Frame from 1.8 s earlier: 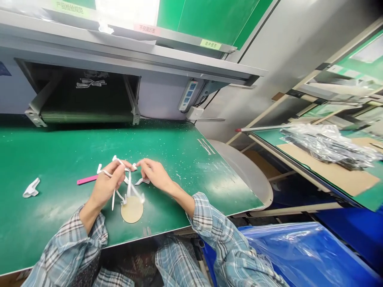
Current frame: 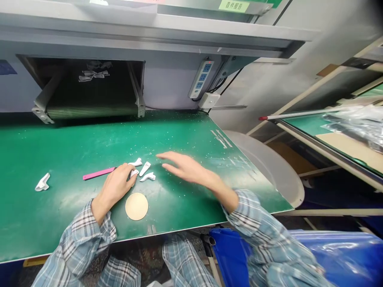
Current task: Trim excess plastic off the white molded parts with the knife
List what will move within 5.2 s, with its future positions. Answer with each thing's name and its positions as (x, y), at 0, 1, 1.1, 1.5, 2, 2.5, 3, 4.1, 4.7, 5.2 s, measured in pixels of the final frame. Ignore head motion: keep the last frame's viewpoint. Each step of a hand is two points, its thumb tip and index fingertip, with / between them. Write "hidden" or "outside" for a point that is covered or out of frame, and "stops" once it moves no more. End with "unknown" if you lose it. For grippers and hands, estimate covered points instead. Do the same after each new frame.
white molded plastic part: (134, 173) (138, 170) (138, 171) (141, 174) (141, 174) (141, 174) (120, 165) (141, 185) (138, 184) (138, 185)
white molded plastic part: (145, 168) (152, 170) (150, 172) (152, 174) (152, 174) (152, 174) (167, 160) (170, 168) hidden hidden
white molded plastic part: (136, 163) (136, 163) (136, 163) (136, 163) (136, 163) (136, 163) (136, 163) (141, 175) (144, 176) (145, 177)
left hand: (135, 173)/(135, 173) (137, 165)/(136, 163) (138, 166)/(137, 163) (141, 169)/(141, 165) (142, 168)/(141, 165) (144, 168)/(141, 166) (131, 160)/(130, 160) (143, 165)/(148, 168) stops
right hand: (164, 163)/(157, 155) (153, 170)/(148, 173) (151, 172)/(147, 172) (148, 172)/(146, 172) (148, 171)/(146, 173) (148, 172)/(146, 173) (157, 163)/(157, 165) (162, 171)/(153, 172) (160, 172)/(150, 173) (160, 171)/(150, 174)

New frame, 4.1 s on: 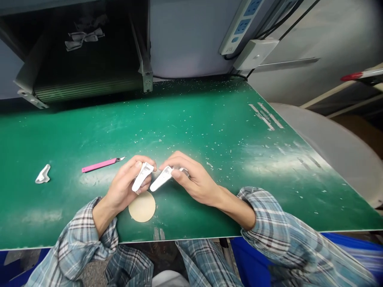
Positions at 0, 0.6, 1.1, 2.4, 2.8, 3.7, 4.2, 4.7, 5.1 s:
white molded plastic part: (142, 189) (138, 187) (138, 188) (133, 182) (114, 166) (121, 227) hidden hidden hidden
white molded plastic part: (184, 171) hidden hidden hidden (171, 170) (168, 218) hidden hidden hidden
white molded plastic part: (142, 175) (146, 177) (147, 177) (141, 167) (128, 166) (128, 213) (127, 210) (129, 200) (129, 206)
white molded plastic part: (162, 178) (158, 181) (159, 182) (158, 166) (152, 174) (151, 212) (155, 205) (146, 200) (146, 207)
left hand: (144, 162)/(152, 165) (144, 163)/(152, 163) (144, 163)/(152, 162) (143, 158)/(150, 154) (128, 157)/(128, 160) (128, 220)/(135, 211) (132, 224)/(133, 211) stops
right hand: (172, 172)/(159, 171) (168, 175)/(155, 172) (169, 173)/(155, 173) (166, 162)/(161, 163) (158, 174)/(152, 170) (153, 222)/(147, 207) (160, 209)/(148, 202) (158, 210)/(148, 202) (157, 211)/(148, 203)

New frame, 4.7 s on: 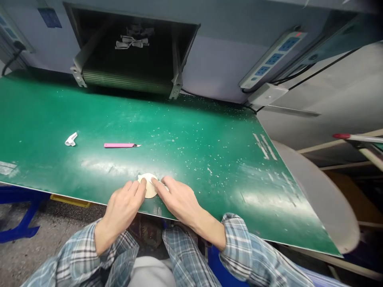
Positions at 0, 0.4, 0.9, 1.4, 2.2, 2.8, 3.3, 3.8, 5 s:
pink craft knife: (122, 145) (122, 145) (122, 145) (122, 145) (122, 145) (122, 145) (122, 145) (132, 141) (168, 170)
white molded plastic part: hidden hidden hidden hidden (144, 203) (136, 183) (155, 169) (155, 169) hidden
white molded plastic part: hidden hidden hidden hidden hidden (194, 174) (187, 143) (190, 158) (184, 168)
white molded plastic part: (141, 179) (140, 183) (140, 178) (140, 180) (150, 190) (148, 172) (160, 151) stops
white molded plastic part: (154, 183) (154, 188) (154, 181) (155, 183) (175, 189) (175, 168) (170, 147) stops
left hand: (139, 196)/(142, 186) (140, 197)/(142, 187) (141, 195)/(142, 186) (141, 195)/(142, 186) (149, 184)/(157, 180) (150, 173)/(153, 166) (151, 146)/(153, 141) (134, 143)/(133, 143) (179, 172)/(168, 177)
right hand: (162, 193)/(156, 185) (162, 193)/(155, 186) (164, 193)/(157, 186) (164, 193)/(160, 190) (181, 185)/(166, 183) (178, 172)/(172, 166) (177, 142)/(173, 138) (187, 159)/(177, 153) (181, 167)/(180, 159)

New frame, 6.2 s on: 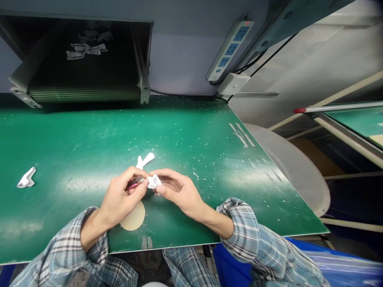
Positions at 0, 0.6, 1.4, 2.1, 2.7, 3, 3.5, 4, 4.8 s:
pink craft knife: (133, 186) (124, 183) (126, 183) (127, 184) (149, 181) (148, 181) (133, 176) (130, 173) (131, 181)
white molded plastic part: (154, 183) (158, 182) (158, 182) (158, 183) (161, 173) (161, 174) (157, 181) stops
left hand: (145, 180)/(147, 179) (151, 184)/(136, 187) (150, 183)/(135, 186) (152, 184)/(137, 190) (150, 184)/(152, 179) (150, 184)/(151, 178) (143, 177)/(140, 175) (136, 174)/(139, 169) (158, 194)/(144, 184)
right hand: (156, 188)/(150, 176) (157, 184)/(156, 179) (156, 184)/(157, 179) (158, 182)/(157, 178) (166, 168)/(155, 168) (165, 169)/(155, 172) (159, 177)/(150, 176) (158, 181)/(149, 176) (160, 181)/(151, 177)

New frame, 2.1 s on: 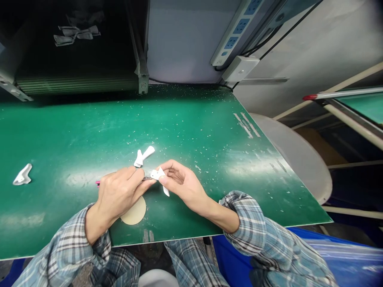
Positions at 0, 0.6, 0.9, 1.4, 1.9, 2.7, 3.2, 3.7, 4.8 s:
pink craft knife: (124, 180) (148, 177) (147, 177) (131, 172) (130, 168) (129, 177) (143, 191) (127, 178) (131, 184)
white molded plastic part: (159, 177) (162, 167) (162, 168) (157, 175) (153, 175) (156, 176) (155, 178) (153, 178) (154, 193)
left hand: (153, 178)/(137, 184) (150, 179)/(153, 173) (150, 178)/(151, 172) (142, 171)/(139, 169) (136, 169)/(139, 163) (159, 189)/(145, 178) (157, 192)/(145, 199) (141, 171)/(141, 172) (151, 176)/(147, 189)
right hand: (158, 177)/(158, 173) (167, 162)/(155, 162) (166, 163)/(155, 166) (160, 171)/(151, 170) (158, 176)/(149, 170) (161, 176)/(151, 171) (161, 179)/(151, 172) (162, 181)/(146, 170) (154, 194)/(148, 197)

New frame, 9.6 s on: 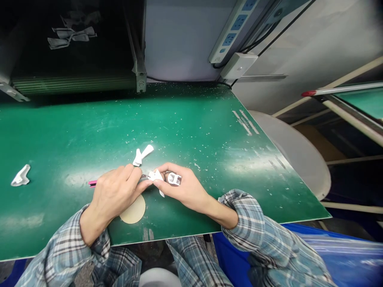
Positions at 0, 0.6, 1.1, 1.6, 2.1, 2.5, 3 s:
pink craft knife: (120, 180) (140, 173) (147, 178) (128, 178) (133, 182) (132, 167) (136, 174)
white molded plastic part: (156, 179) (159, 172) (161, 169) (159, 171) (151, 171) (151, 175) (152, 171)
white molded plastic part: (174, 179) (175, 170) (174, 172) (171, 175) (171, 177) (168, 184) (168, 184)
left hand: (150, 179)/(134, 182) (144, 178)/(144, 176) (147, 181)/(155, 173) (145, 177)/(147, 168) (147, 174)/(145, 172) (135, 170)/(139, 165) (153, 185)/(142, 174)
right hand: (152, 185)/(156, 179) (160, 170)/(152, 170) (164, 164)/(154, 164) (160, 166)/(152, 168) (157, 175)/(149, 165) (157, 175)/(146, 172) (159, 172)/(148, 169)

